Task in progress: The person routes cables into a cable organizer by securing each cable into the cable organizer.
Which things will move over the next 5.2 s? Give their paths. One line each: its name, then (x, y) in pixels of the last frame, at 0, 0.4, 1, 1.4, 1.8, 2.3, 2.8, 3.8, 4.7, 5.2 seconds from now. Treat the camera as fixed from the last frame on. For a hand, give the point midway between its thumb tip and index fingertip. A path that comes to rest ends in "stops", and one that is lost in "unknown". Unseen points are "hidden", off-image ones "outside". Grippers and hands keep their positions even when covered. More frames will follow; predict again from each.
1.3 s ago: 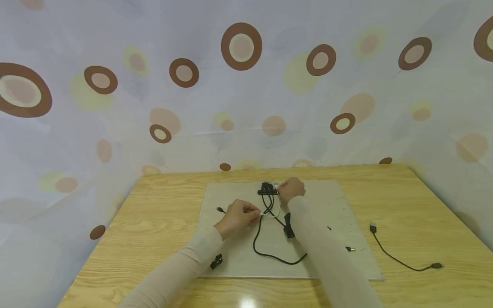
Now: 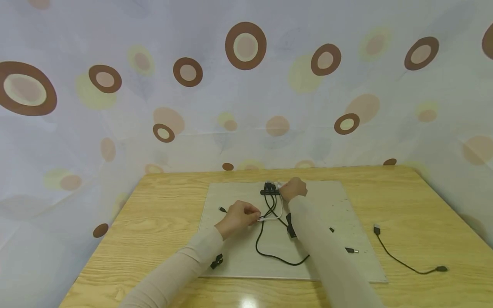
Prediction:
short black USB cable: (402, 264) (402, 264) (402, 264) (402, 264) (421, 279) (422, 278) (419, 276) (400, 220) (371, 237) (362, 234)
left hand: (266, 212) (265, 210) (278, 212) (301, 223) (325, 237) (338, 245) (338, 246) (330, 240) (332, 240) (323, 237)
right hand: (288, 189) (288, 187) (304, 182) (342, 197) (380, 229) (384, 235) (385, 237) (381, 188) (357, 194) (348, 195)

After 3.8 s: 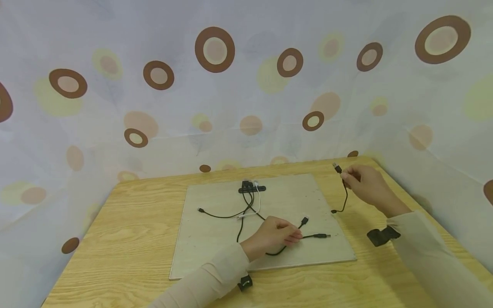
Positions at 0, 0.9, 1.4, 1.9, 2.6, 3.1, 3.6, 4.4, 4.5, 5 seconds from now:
short black USB cable: (347, 193) (323, 207) (317, 206) (290, 205) (264, 199) (260, 198) (259, 198) (259, 196) (259, 196) hidden
left hand: (303, 228) (305, 227) (297, 225) (276, 221) (255, 212) (252, 210) stops
right hand: (343, 176) (323, 183) (316, 184) (292, 183) (273, 182) (268, 184) stops

